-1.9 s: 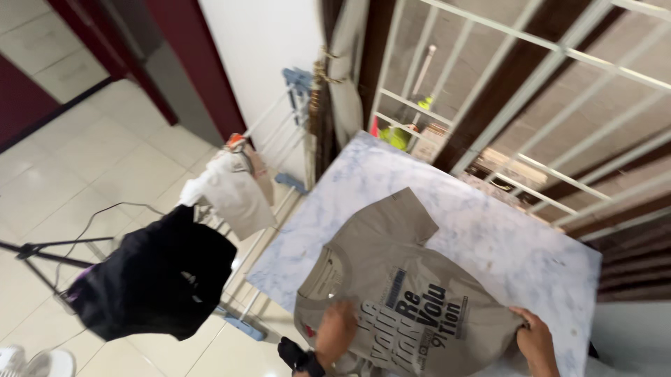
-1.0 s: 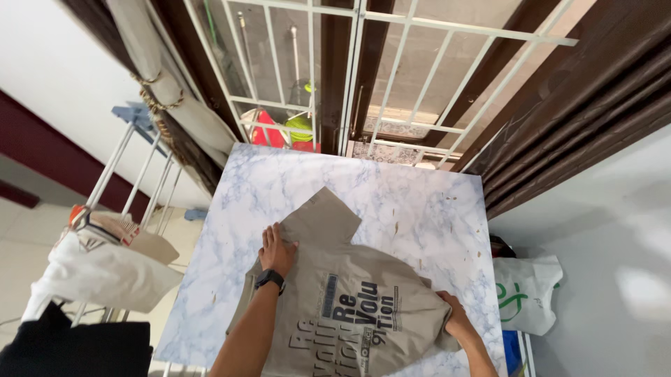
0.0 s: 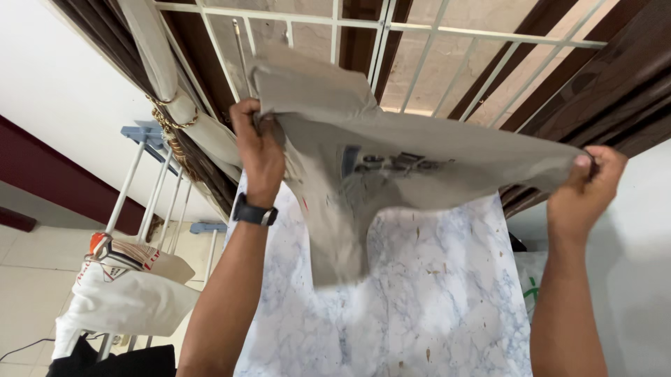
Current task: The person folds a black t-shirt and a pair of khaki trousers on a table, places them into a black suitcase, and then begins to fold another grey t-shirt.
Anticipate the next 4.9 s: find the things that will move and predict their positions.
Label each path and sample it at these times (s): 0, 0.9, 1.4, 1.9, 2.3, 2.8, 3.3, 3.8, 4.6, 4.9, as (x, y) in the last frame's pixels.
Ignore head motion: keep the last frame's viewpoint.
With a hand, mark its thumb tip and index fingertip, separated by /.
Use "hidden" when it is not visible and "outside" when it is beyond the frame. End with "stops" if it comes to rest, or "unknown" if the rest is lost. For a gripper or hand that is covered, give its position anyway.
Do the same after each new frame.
khaki-grey printed t-shirt: (383, 168) (361, 270) (366, 280) (363, 285) (358, 289) (361, 282) (365, 282) (364, 284) (360, 281) (359, 272)
left hand: (265, 118)/(261, 102) (307, 308)/(296, 283) (300, 326)/(291, 312) (297, 319)/(284, 301) (288, 303)/(279, 289) (291, 219)/(285, 206) (310, 218)/(307, 200) (330, 285)/(321, 278) (294, 254)/(288, 243) (283, 216)/(291, 206)
right hand: (584, 156)/(585, 156) (428, 293)/(443, 274) (439, 284)/(455, 273) (423, 302)/(439, 288) (413, 301)/(428, 288) (384, 291)/(393, 277) (387, 294)/(395, 281) (386, 292)/(394, 279) (414, 240)/(415, 234) (434, 229)/(432, 200)

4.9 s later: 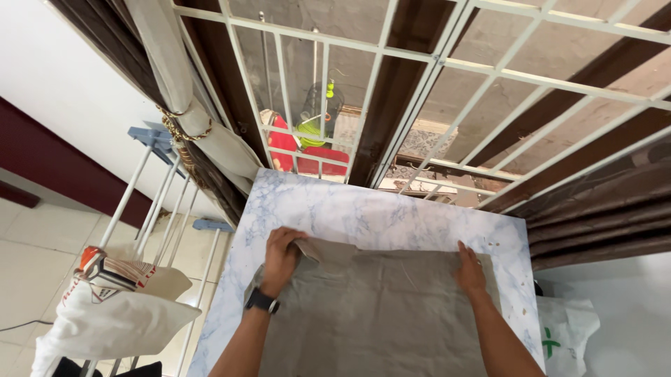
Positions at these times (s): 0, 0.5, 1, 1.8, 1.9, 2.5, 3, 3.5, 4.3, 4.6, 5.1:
khaki-grey printed t-shirt: (372, 314) (372, 311) (371, 342) (373, 350) (374, 351) (376, 352) (376, 350) (377, 357) (376, 355) stops
left hand: (294, 247)/(304, 237) (292, 241)/(304, 227) (277, 350)/(287, 334) (288, 371)/(285, 360) (275, 358)/(271, 349) (264, 291)/(258, 293) (288, 328)/(286, 334) (283, 350)/(280, 353) (268, 274)/(258, 268) (265, 274)/(250, 268) (351, 321)/(350, 298)
right hand: (457, 267)/(459, 235) (467, 267)/(475, 263) (484, 331)/(485, 322) (479, 340)/(478, 334) (482, 341)/(481, 335) (491, 342)/(492, 337) (481, 346)/(484, 339) (488, 356)/(484, 354) (412, 337)/(422, 317) (412, 339)/(424, 318) (356, 326)/(360, 303)

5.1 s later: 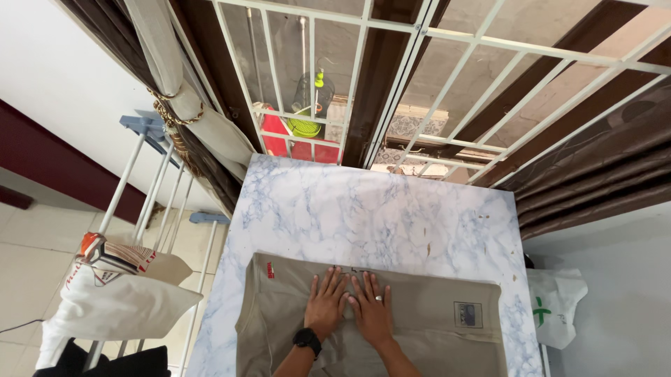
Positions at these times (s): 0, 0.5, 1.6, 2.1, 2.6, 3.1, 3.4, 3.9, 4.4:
khaki-grey printed t-shirt: (370, 327) (370, 327) (374, 313) (376, 307) (377, 308) (373, 307) (371, 308) (373, 306) (373, 300)
left hand: (346, 296)/(344, 275) (272, 270)/(263, 249) (294, 278)/(285, 257) (293, 258)/(287, 240) (286, 321)/(267, 311) (287, 332)/(277, 327) (280, 335)/(286, 328) (275, 289)/(272, 284) (275, 256)/(274, 256)
right hand: (351, 301)/(355, 279) (447, 284)/(459, 266) (443, 293)/(459, 275) (444, 271)/(458, 254) (343, 303)/(347, 298) (330, 305)/(338, 303) (338, 312)/(335, 299) (335, 284)/(332, 274) (329, 255)/(335, 253)

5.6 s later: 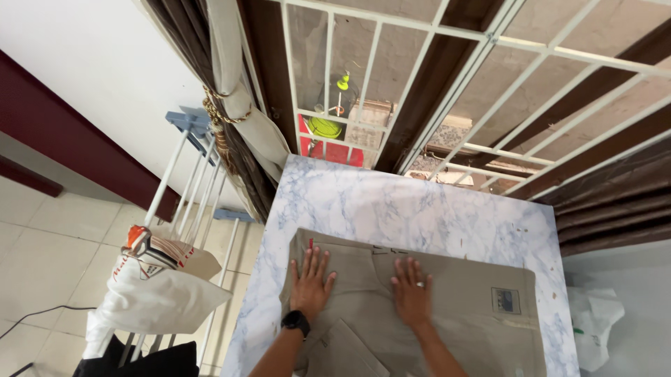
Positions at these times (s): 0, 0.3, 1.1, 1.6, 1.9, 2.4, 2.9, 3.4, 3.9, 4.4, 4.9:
khaki-grey printed t-shirt: (411, 316) (411, 316) (411, 316) (411, 316) (410, 318) (414, 313) (415, 295) (412, 289) (416, 289) (410, 294) (408, 298)
left hand: (333, 275)/(325, 252) (333, 275)/(325, 252) (375, 297)/(369, 272) (353, 343)/(341, 322) (340, 364)/(332, 340) (316, 353)/(320, 333) (315, 290)/(318, 276) (329, 251)/(330, 241) (294, 262)/(289, 259) (288, 313)/(280, 316) (286, 322)/(277, 327)
right hand: (394, 280)/(399, 260) (452, 292)/(467, 273) (461, 322)/(469, 302) (514, 345)/(528, 332) (510, 348)/(530, 338) (536, 359)/(538, 362) (552, 321)/(550, 313) (530, 292)/(522, 286) (510, 300)/(519, 292) (480, 304)/(490, 293) (480, 307)/(488, 294)

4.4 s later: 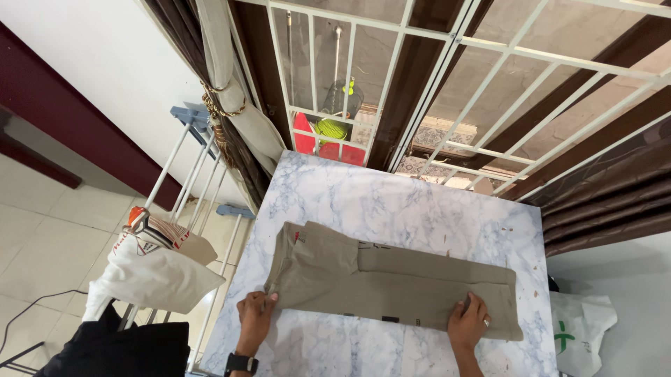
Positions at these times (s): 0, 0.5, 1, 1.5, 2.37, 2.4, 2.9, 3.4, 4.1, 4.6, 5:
khaki-grey printed t-shirt: (392, 285) (389, 288) (391, 283) (391, 283) (396, 282) (397, 281) (390, 284) (391, 288) (397, 300) stops
left hand: (275, 298)/(268, 301) (273, 306)/(264, 311) (361, 298)/(360, 277) (351, 289)/(346, 267) (319, 239)/(321, 231) (320, 239)/(324, 233) (286, 304)/(297, 291) (282, 304)/(283, 292) (305, 272)/(296, 252) (305, 275)/(298, 257) (285, 279)/(275, 263)
right hand: (461, 298)/(471, 287) (460, 301)/(469, 289) (376, 301)/(382, 280) (475, 284)/(489, 269) (364, 257)/(375, 238) (357, 256)/(371, 234) (350, 303)/(342, 290) (345, 314)/(340, 303) (334, 315)/(338, 294) (360, 289)/(364, 267) (422, 296)/(433, 276)

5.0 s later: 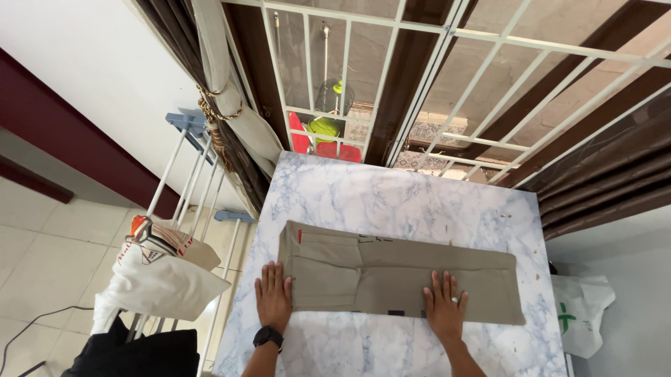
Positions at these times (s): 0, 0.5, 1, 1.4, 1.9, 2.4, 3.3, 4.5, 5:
khaki-grey printed t-shirt: (398, 275) (398, 275) (398, 275) (398, 275) (404, 312) (401, 314) (389, 312) stops
left hand: (288, 279)/(277, 263) (278, 306)/(257, 294) (343, 311)/(333, 288) (340, 309)/(333, 289) stops
right hand: (424, 288)/(435, 268) (433, 331)/(445, 310) (402, 330)/(403, 308) (490, 331)/(499, 313) (505, 344)/(533, 342) (495, 340)/(502, 329) (459, 332)/(471, 311) (455, 332)/(463, 316) (466, 329)/(468, 316)

